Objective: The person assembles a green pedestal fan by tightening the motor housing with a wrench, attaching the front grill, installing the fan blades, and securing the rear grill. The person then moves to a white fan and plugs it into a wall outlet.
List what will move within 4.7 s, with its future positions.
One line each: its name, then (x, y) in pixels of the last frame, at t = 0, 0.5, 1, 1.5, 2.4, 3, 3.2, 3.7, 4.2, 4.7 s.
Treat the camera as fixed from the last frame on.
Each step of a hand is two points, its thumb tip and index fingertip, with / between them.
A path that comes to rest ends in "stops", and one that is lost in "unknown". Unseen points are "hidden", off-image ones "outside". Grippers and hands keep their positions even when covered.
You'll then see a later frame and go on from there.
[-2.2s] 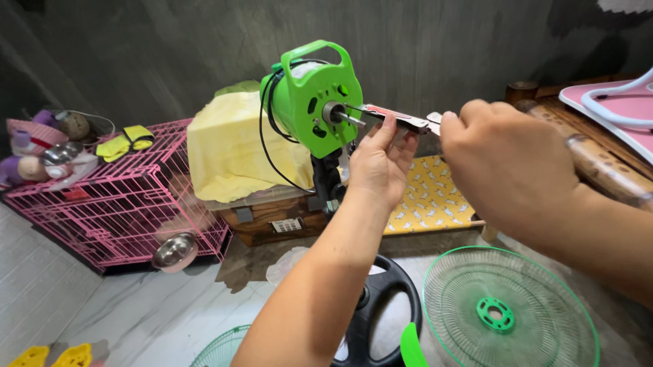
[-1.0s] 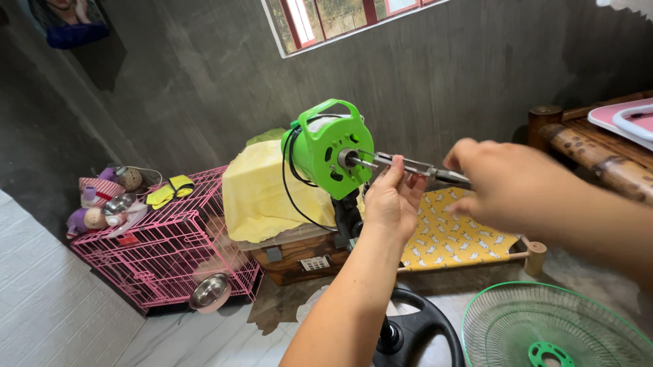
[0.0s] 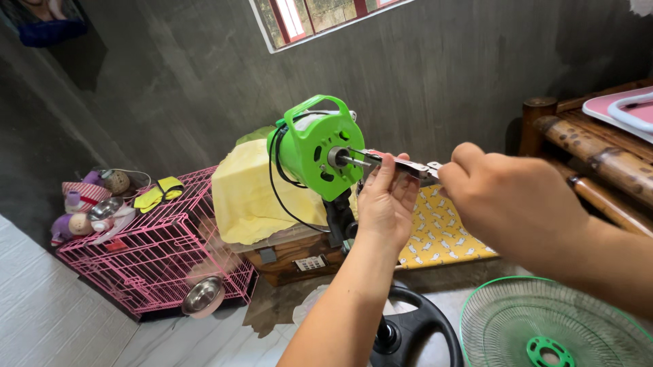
silver and red multi-tool: (418, 169) (411, 157) (422, 157) (423, 160) (407, 155) (413, 157) (415, 157) (416, 158) (390, 159) (400, 158)
left hand: (383, 155)/(389, 155) (356, 101)/(324, 65) (359, 121)/(328, 103) (360, 120)/(329, 102) (355, 120)/(336, 96) (354, 119)/(336, 97) (354, 118)/(336, 96) (354, 120)/(336, 97) (350, 131)/(316, 111) (345, 138)/(319, 118)
right hand: (465, 195)/(466, 185) (470, 183)/(433, 148) (449, 187)/(447, 155) (451, 189)/(446, 144) (436, 181)/(454, 163) (422, 182)/(450, 166) (421, 182)/(451, 170) (409, 169)/(440, 186) (435, 174)/(433, 159) (409, 166)/(438, 173)

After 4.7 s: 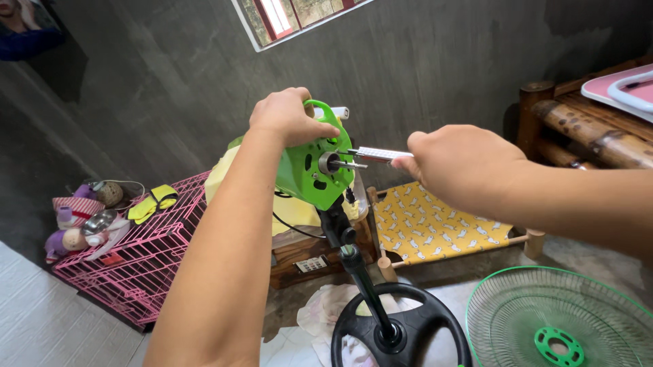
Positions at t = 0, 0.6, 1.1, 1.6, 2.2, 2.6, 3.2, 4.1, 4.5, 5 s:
silver and red multi-tool: (390, 155) (392, 157) (404, 168) (397, 168) (395, 166) (393, 165) (427, 180) (407, 175) (411, 173) (420, 179)
left hand: (334, 136)/(307, 117) (335, 138)/(303, 112) (326, 134)/(299, 101) (331, 137)/(306, 104) (332, 136)/(307, 104) (332, 137)/(308, 105) (338, 130)/(305, 100) (375, 175)/(383, 152) (380, 173)/(379, 162) (377, 175)/(376, 170)
right hand: (399, 163)/(429, 168) (404, 159)/(433, 179) (444, 193)/(433, 160) (431, 189)/(426, 163) (426, 189)/(424, 162) (444, 187)/(419, 159) (419, 195)/(429, 194) (455, 202)/(455, 188) (416, 161)/(427, 175) (505, 166)/(523, 176)

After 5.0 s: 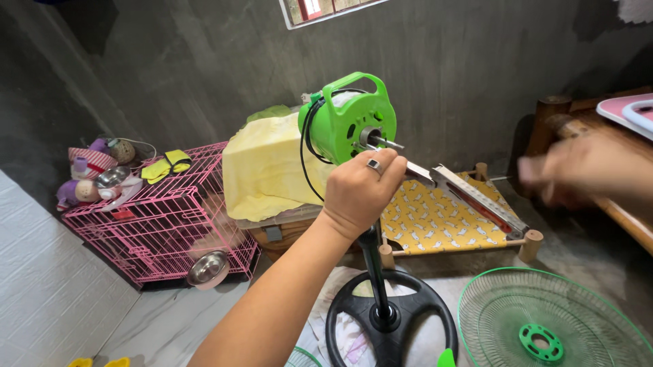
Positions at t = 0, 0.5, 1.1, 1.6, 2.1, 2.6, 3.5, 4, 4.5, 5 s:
silver and red multi-tool: (439, 177) (441, 177) (444, 179) (418, 167) (424, 163) (421, 158) (423, 187) (402, 167) (411, 163) (426, 171)
left hand: (398, 169)/(398, 164) (398, 170)/(397, 166) (401, 172)/(399, 165) (383, 155)/(371, 116) (345, 103)/(344, 93) (349, 105)/(344, 93) (387, 180)/(378, 153) (393, 171)/(392, 150) (353, 149)/(331, 94) (356, 159)/(331, 98)
right hand: (517, 176)/(533, 187) (524, 191)/(530, 203) (480, 160)/(463, 115) (475, 205)/(438, 156) (462, 193)/(466, 182) (449, 174)/(469, 160) (413, 181)/(424, 207) (446, 198)/(437, 174) (457, 191)/(469, 183) (426, 206)/(433, 177)

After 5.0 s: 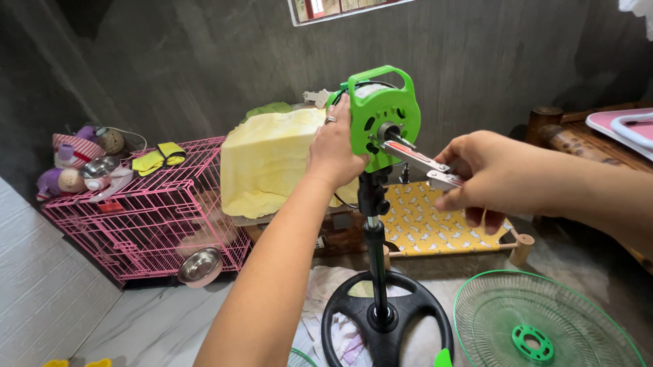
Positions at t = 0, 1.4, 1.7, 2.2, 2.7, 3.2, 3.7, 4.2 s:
silver and red multi-tool: (437, 171) (425, 168) (426, 173) (417, 158) (429, 146) (415, 154) (418, 162) (433, 166)
left hand: (364, 156)/(343, 94) (408, 164)/(417, 148) (404, 181)/(390, 124) (365, 111)/(361, 91) (372, 105)/(362, 91) (388, 93)/(388, 85) stops
right hand: (437, 205)/(442, 177) (458, 235)/(435, 165) (464, 212)/(438, 178) (469, 199)/(457, 167) (461, 181)/(473, 138) (459, 191)/(443, 157) (417, 167)/(433, 196) (442, 158)/(423, 177)

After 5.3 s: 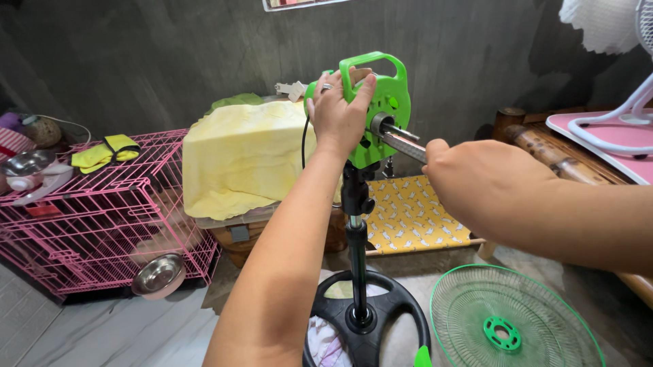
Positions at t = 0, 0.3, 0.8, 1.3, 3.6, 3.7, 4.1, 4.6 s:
silver and red multi-tool: (410, 149) (410, 147) (410, 152) (403, 153) hidden hidden outside outside
right hand: (447, 181)/(458, 171) (425, 167)/(449, 173) (417, 160)/(435, 174) (451, 209)/(442, 160) unknown

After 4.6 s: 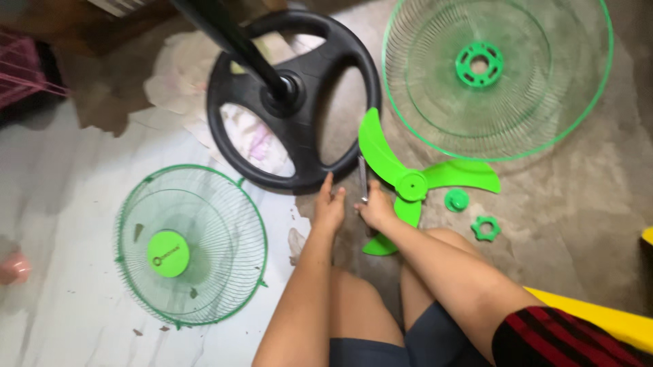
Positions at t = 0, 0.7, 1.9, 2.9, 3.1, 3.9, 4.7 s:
silver and red multi-tool: (363, 183) hidden outside hidden hidden hidden hidden
green rear fan grill with open hub: (480, 64) (456, 76) outside hidden hidden hidden hidden
left hand: (342, 190)/(329, 174) (357, 180)/(343, 163) unknown
right hand: (356, 208)/(370, 185) (443, 157)/(438, 166) (630, 37)/outside unknown

